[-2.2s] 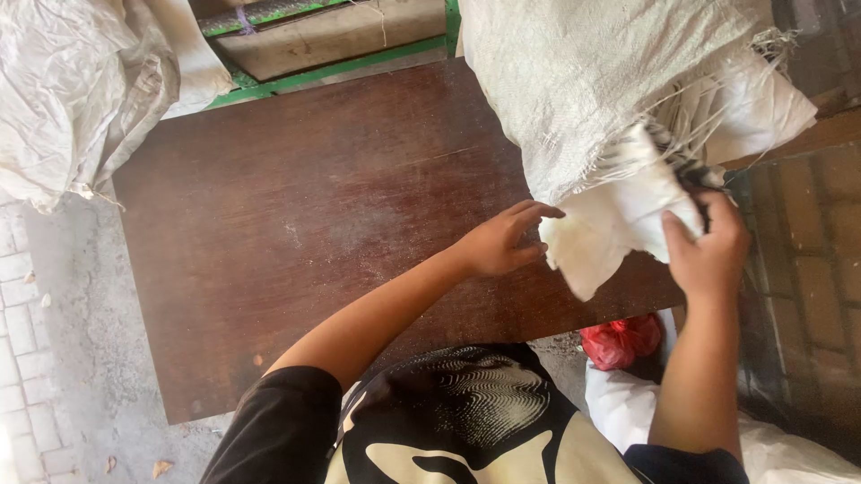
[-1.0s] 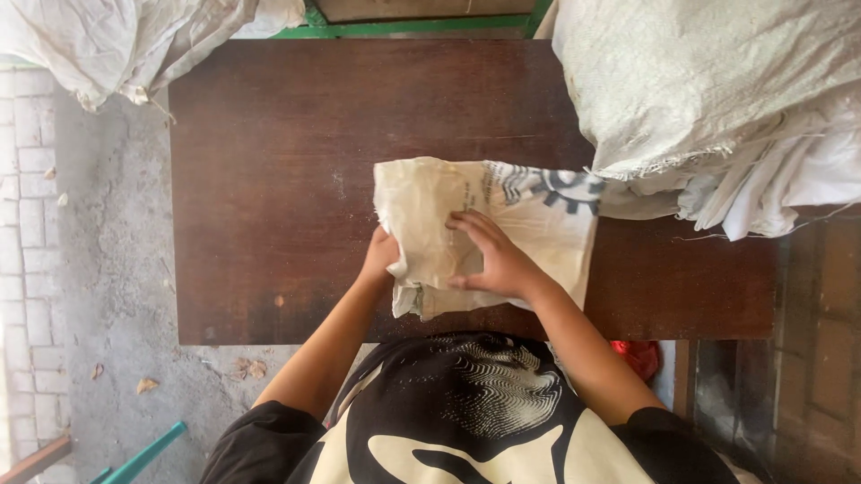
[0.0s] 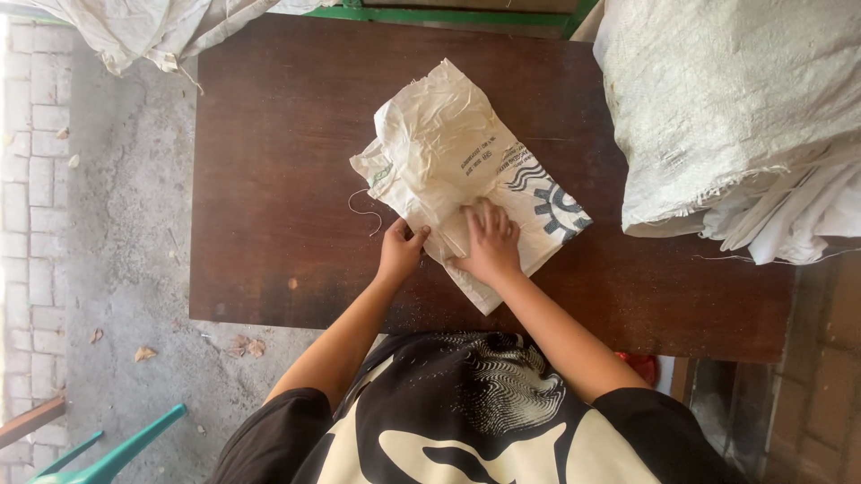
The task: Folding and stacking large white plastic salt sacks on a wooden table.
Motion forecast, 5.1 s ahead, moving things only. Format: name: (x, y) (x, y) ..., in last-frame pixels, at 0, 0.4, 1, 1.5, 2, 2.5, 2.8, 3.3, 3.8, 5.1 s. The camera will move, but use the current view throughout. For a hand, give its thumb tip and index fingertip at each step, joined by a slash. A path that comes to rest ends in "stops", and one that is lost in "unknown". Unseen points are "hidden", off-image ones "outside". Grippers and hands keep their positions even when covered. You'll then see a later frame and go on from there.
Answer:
white printed salt sack: (464, 181) (454, 158) (451, 183) (454, 165) (421, 171) (433, 173) (432, 173) (410, 172) (413, 190) (410, 192)
left hand: (428, 226)/(428, 223) (364, 203)/(366, 199) (344, 205)/(337, 190) (394, 225)/(403, 224) (469, 285)/(496, 264) (356, 170)/(323, 120) (308, 174)/(293, 166) (250, 202)/(221, 195) (238, 230)/(215, 221) (345, 224)/(313, 186)
right hand: (447, 265)/(460, 206) (547, 190)/(549, 187) (524, 225)/(537, 199) (471, 253)/(480, 207) (459, 182)/(467, 149) (518, 199)/(516, 176) (541, 195)/(541, 179) (574, 212)/(584, 199) (585, 232)/(598, 234) (514, 245)/(533, 205)

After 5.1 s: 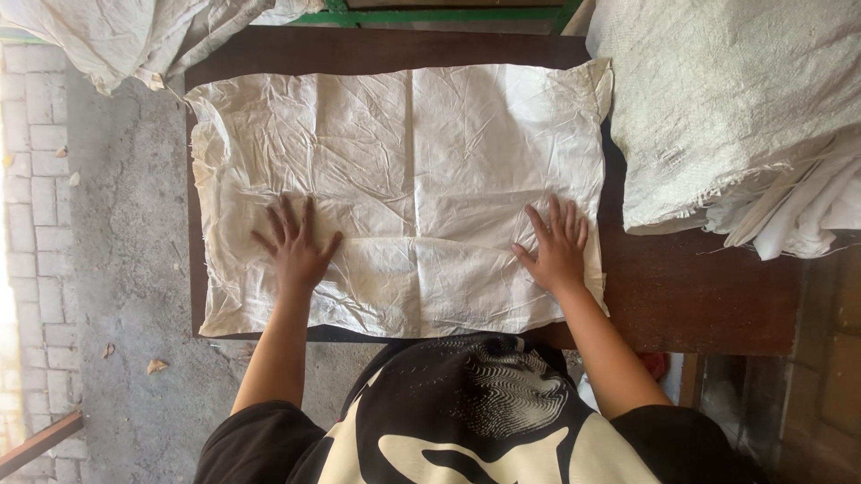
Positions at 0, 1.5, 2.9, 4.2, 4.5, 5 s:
white printed salt sack: hidden (809, 187) (774, 222) (548, 274) (475, 243) (424, 209)
small folded plain white sack: hidden hidden (684, 267) (684, 267) (671, 272) (699, 247)
left hand: (341, 233)/(308, 197) (340, 228)/(308, 190) (513, 257)/(531, 233) (502, 298)/(513, 255) (418, 263)/(423, 250) (371, 238)/(387, 236)
right hand: (512, 245)/(528, 204) (764, 216)/(816, 204) (768, 270)/(814, 264) (637, 235)/(596, 226) (616, 246)/(639, 235) (664, 245)/(756, 228)

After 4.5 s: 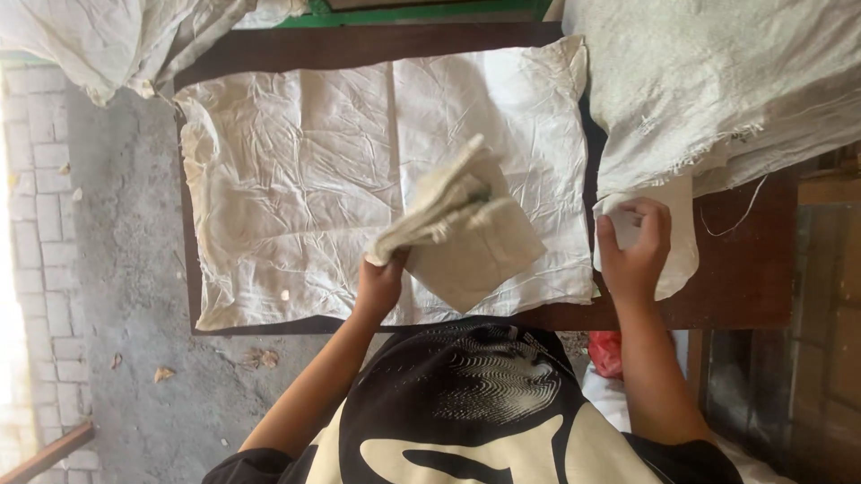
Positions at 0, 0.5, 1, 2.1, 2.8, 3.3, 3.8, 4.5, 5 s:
white printed salt sack: (460, 226) (409, 196) (411, 203) (402, 173) (398, 185) (403, 186) (370, 160) (377, 174) (355, 175)
small folded plain white sack: (654, 239) (683, 218) (632, 241) stops
left hand: (406, 250)/(410, 236) (358, 228)/(375, 226) (356, 196)/(374, 194) (323, 180)/(350, 178) (442, 269)/(424, 213) (406, 239)/(418, 240) (228, 240)/(212, 229) (265, 194)/(201, 172) (421, 219)/(421, 184)
right hand: (600, 219)/(622, 207) (653, 219)/(742, 194) (473, 203)/(488, 174) (491, 244)/(470, 242) (466, 220)/(454, 213) (477, 206)/(439, 212) (519, 197)/(521, 172) (479, 229)/(476, 211) (454, 229)/(424, 222)

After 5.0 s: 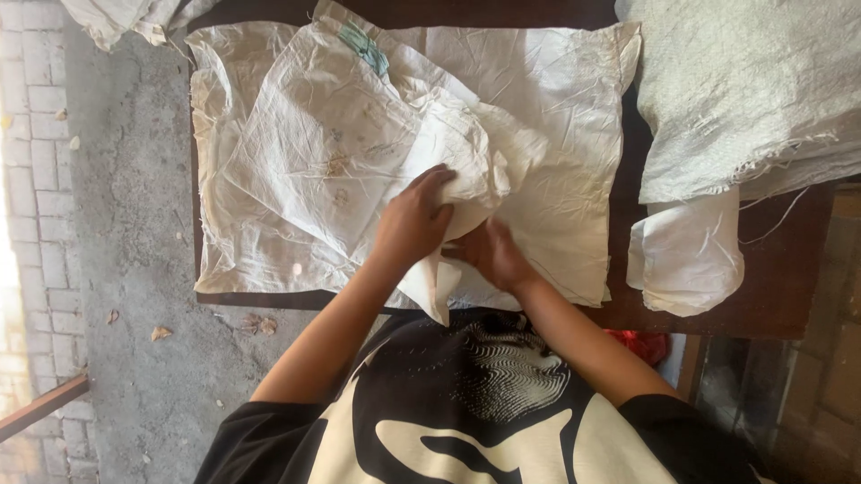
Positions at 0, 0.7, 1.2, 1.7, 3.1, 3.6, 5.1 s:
white printed salt sack: (410, 164) (410, 164) (410, 164) (410, 164) (410, 164) (208, 176) (484, 161)
white printed salt sack: (383, 151) (450, 133) (399, 149) (397, 144) (417, 166) (416, 163) (361, 155)
left hand: (450, 205)/(453, 167) (277, 165)/(264, 160) (224, 255)/(225, 254) (154, 207)/(186, 206) (446, 234)/(442, 188) (447, 222)/(439, 179) (454, 258)/(444, 217)
right hand: (482, 218)/(447, 207) (616, 184)/(620, 156) (589, 276)/(584, 264) (581, 165)/(581, 158) (583, 196)/(616, 186) (579, 196)/(602, 190) (460, 209)/(476, 178)

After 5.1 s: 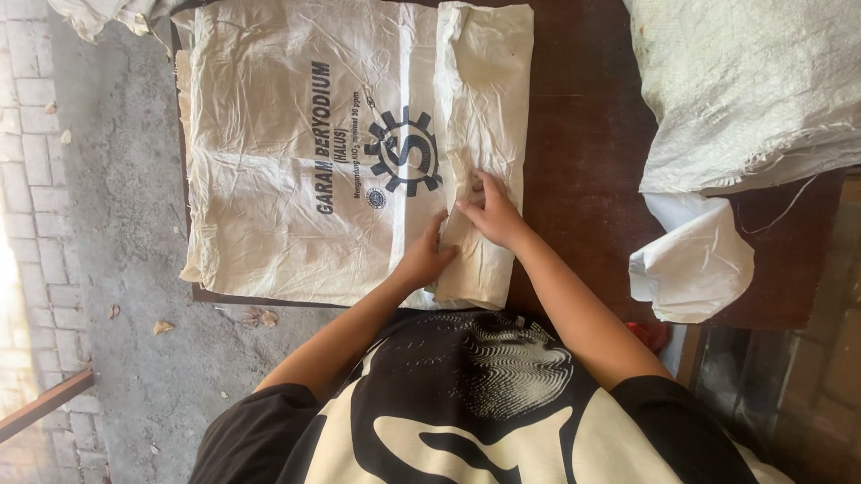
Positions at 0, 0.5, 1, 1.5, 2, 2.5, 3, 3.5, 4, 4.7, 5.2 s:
white printed salt sack: (482, 155) (489, 157) (486, 153) (522, 157) (507, 155) (462, 154) (471, 154) (465, 158) (540, 162) (463, 146) (448, 140)
white printed salt sack: (357, 151) (358, 150) (357, 151) (382, 150) (391, 151) (363, 154) (368, 154) (356, 155) (437, 149) (400, 132) (384, 127)
left hand: (454, 253)/(442, 211) (455, 274)/(441, 226) (472, 258)/(478, 211) (492, 246)/(491, 196) (481, 220)/(491, 207) (447, 244)/(444, 225) (443, 244)/(430, 213) (437, 244)/(443, 202) (481, 240)/(494, 202) (454, 223)/(432, 182) (406, 196)/(395, 168)
right hand: (459, 203)/(474, 171) (468, 150)/(468, 99) (482, 157)/(496, 110) (528, 195)/(543, 172) (478, 189)/(507, 158) (444, 161)/(447, 116) (451, 148)/(461, 97) (485, 190)/(517, 151) (563, 181)/(576, 143) (437, 162)/(455, 120) (445, 211)/(438, 180)

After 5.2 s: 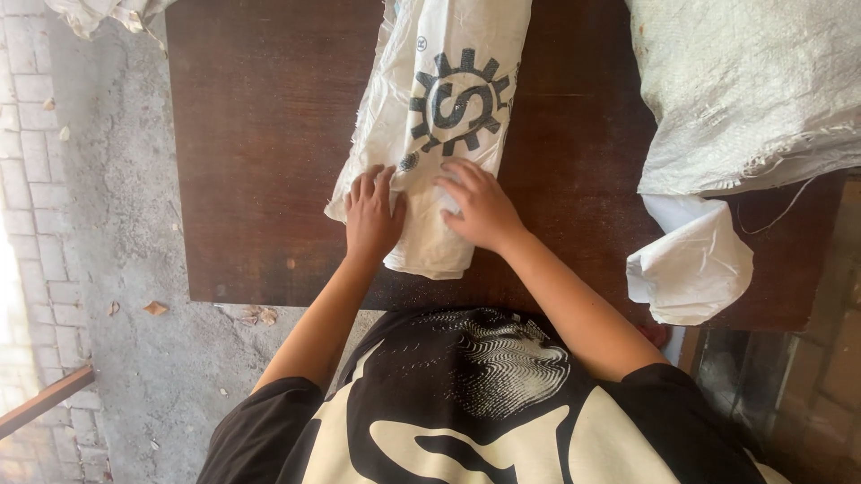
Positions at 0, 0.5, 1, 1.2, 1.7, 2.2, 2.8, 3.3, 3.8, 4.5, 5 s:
white printed salt sack: (447, 137) (447, 133) (442, 136) (441, 135) (432, 139) (440, 135) (439, 129) (438, 125) (436, 125) (434, 138) (464, 158)
white printed salt sack: (381, 124) (382, 117) (385, 121) (383, 121) (374, 127) (382, 121) (379, 101) (377, 81) (377, 77) (376, 114) (405, 128)
left hand: (403, 194)/(392, 166) (408, 206)/(388, 176) (426, 226)/(394, 181) (415, 230)/(420, 197) (457, 217)/(462, 177) (466, 170)/(476, 125) (500, 113)/(491, 62) (505, 92)/(501, 27) (510, 77)/(503, 4) (407, 219)/(393, 169) (429, 243)/(416, 193)
right hand: (443, 210)/(436, 178) (429, 272)/(417, 213) (443, 264)/(434, 209) (443, 273)/(425, 213) (445, 280)/(425, 221) (436, 279)/(417, 215) (433, 281)/(411, 216) (433, 284)/(411, 217) (432, 286)/(409, 218) (435, 286)/(420, 222) (479, 249)/(489, 249)

